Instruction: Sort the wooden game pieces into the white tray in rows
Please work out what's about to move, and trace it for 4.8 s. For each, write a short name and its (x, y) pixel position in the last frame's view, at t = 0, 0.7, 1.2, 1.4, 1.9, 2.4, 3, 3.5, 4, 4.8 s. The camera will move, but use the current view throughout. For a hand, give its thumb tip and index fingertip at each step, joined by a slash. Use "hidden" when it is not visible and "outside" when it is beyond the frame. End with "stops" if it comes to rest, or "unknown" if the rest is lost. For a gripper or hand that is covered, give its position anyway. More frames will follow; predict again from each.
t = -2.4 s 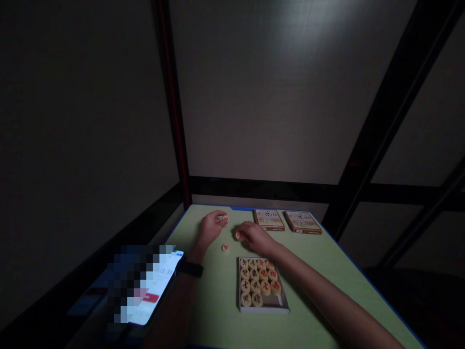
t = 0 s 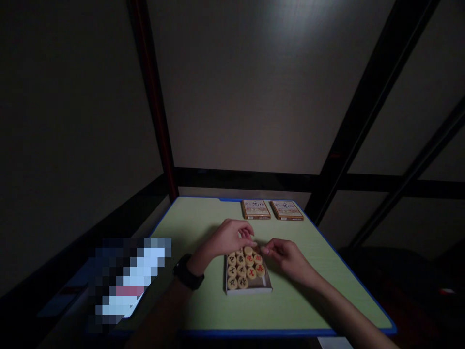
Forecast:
round wooden piece with red character: (246, 236) (251, 263) (254, 264) (256, 264) hidden hidden hidden hidden hidden hidden
round wooden piece with red character: (264, 250) (265, 248) (266, 246) (267, 248) (264, 258) (262, 248) (263, 250) (258, 265) (261, 269) (267, 275)
left hand: (254, 245)/(254, 240) (249, 275)/(240, 267) (253, 284)/(248, 273) (252, 279)/(247, 269) (252, 286)/(244, 267) (261, 262)/(257, 258) (262, 248)/(258, 258) (247, 220)/(243, 228) (238, 220)/(235, 224) (238, 222)/(235, 226)
right hand: (260, 249)/(266, 259) (252, 248)/(251, 245) (267, 243)/(268, 253) (268, 244)/(275, 256) (265, 257)/(268, 265) (264, 251)/(260, 254) (263, 252)/(259, 242) (255, 270)/(254, 263) (255, 283)/(258, 285) (265, 284)/(254, 278)

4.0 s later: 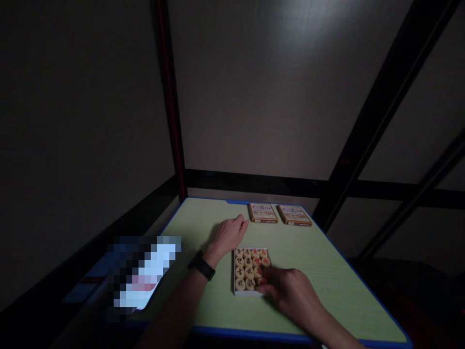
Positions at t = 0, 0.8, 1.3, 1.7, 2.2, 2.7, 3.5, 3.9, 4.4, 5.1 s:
round wooden piece with red character: (269, 272) (275, 278) (264, 276) (259, 280) (260, 284) stops
round wooden piece with red character: (221, 238) (221, 238) (221, 238) (221, 238) (221, 238) (222, 236) (250, 230) hidden hidden hidden
round wooden piece with red character: (240, 232) (240, 232) (240, 232) (240, 232) (240, 232) (239, 232) (253, 229) (252, 231) (256, 234) (273, 282)
left hand: (246, 222)/(242, 227) (246, 225)/(242, 228) (236, 219)/(233, 223) (231, 217)/(229, 221) (224, 215)/(222, 221) (224, 242)/(223, 237) (254, 241)/(254, 226) (251, 236)/(252, 224) (251, 233)/(253, 225) (247, 229)/(249, 224)
right hand: (262, 285)/(265, 288) (273, 287)/(262, 280) (264, 276)/(259, 281) (261, 281)/(253, 279) (259, 250)/(255, 254) (240, 234)/(240, 233) (253, 232)/(247, 227) (252, 235)/(247, 231) (255, 239)/(251, 235) (270, 290)/(266, 283)

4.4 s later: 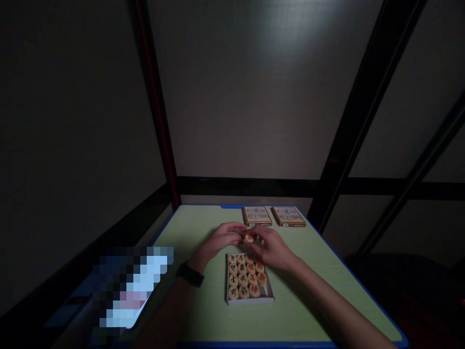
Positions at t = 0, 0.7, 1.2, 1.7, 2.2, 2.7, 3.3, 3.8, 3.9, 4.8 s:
round wooden piece with red character: (249, 238) (267, 288) (266, 290) (265, 291) (265, 291) (265, 291) (265, 291) (265, 291) (265, 291) hidden
printed Chinese chess box lid: (288, 216) (288, 216) (288, 216) (288, 216) (288, 215) (293, 228) (248, 250) (249, 257) (249, 260) (248, 284)
left hand: (244, 238)/(247, 229) (241, 234)/(243, 229) (241, 233)/(243, 230) (244, 247)/(238, 255) (245, 249)/(234, 258) (240, 237)/(236, 246) (242, 231)/(238, 240) (244, 245)/(239, 251) (244, 246)/(239, 252) (243, 315)/(242, 262)
right hand: (248, 244)/(244, 240) (265, 297)/(261, 289) (262, 305)/(260, 288) (265, 282)/(265, 273) (279, 227)/(283, 212) (282, 237)/(285, 227) (237, 255)/(246, 248) (264, 267)/(253, 255) (263, 270)/(252, 258) (261, 288)/(265, 279)

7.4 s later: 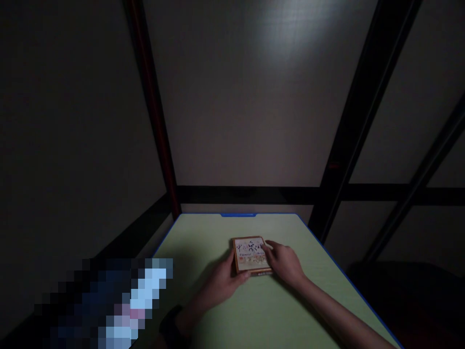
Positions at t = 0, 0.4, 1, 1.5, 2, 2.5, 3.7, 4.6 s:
closed Chinese chess box: (255, 272) (254, 269) (253, 270) (254, 277) (253, 278) (251, 277) (252, 278) (246, 278)
left hand: (245, 274)/(244, 246) (243, 285)/(242, 236) (238, 281)/(239, 234) (237, 288)/(239, 237) (238, 289)/(239, 236) (237, 256)/(233, 230) (229, 264)/(233, 266) (217, 264)/(225, 265)
right hand: (263, 246)/(263, 245) (271, 270)/(252, 231) (270, 271)/(251, 239) (270, 289)/(253, 243) (270, 289)/(256, 238) (280, 272)/(267, 234) (267, 250)/(267, 265) (277, 249)/(274, 243)

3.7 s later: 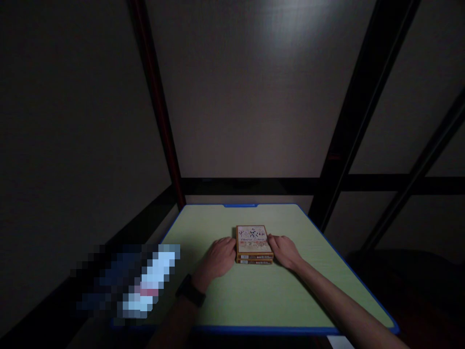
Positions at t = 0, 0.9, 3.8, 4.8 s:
printed Chinese chess box lid: (254, 240) (253, 241) (233, 232) (302, 248)
left hand: (232, 249)/(237, 251) (221, 249)/(229, 250) (219, 222)/(233, 220) (217, 221)/(231, 218)
right hand: (268, 236)/(269, 250) (278, 235)/(275, 230) (234, 264)/(226, 217) (312, 276)/(296, 235)

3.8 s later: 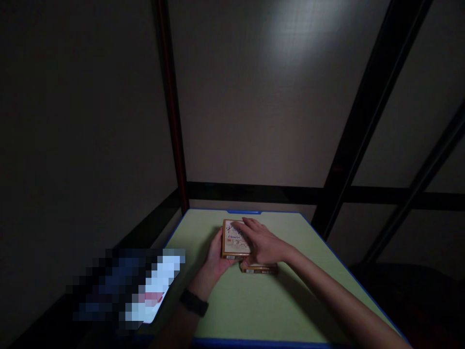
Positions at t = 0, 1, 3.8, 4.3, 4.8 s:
white tray of game pieces: hidden (237, 239) (210, 213) (214, 218) (214, 218)
printed Chinese chess box lid: (240, 238) (308, 258) (309, 250) stops
left hand: (225, 228)/(238, 226) (223, 227)/(237, 225) (214, 216)/(207, 209) (218, 219)/(209, 212) (218, 220)/(212, 212)
right hand: (241, 272)/(233, 223) (318, 288)/(300, 244) (212, 207)/(197, 211) unknown

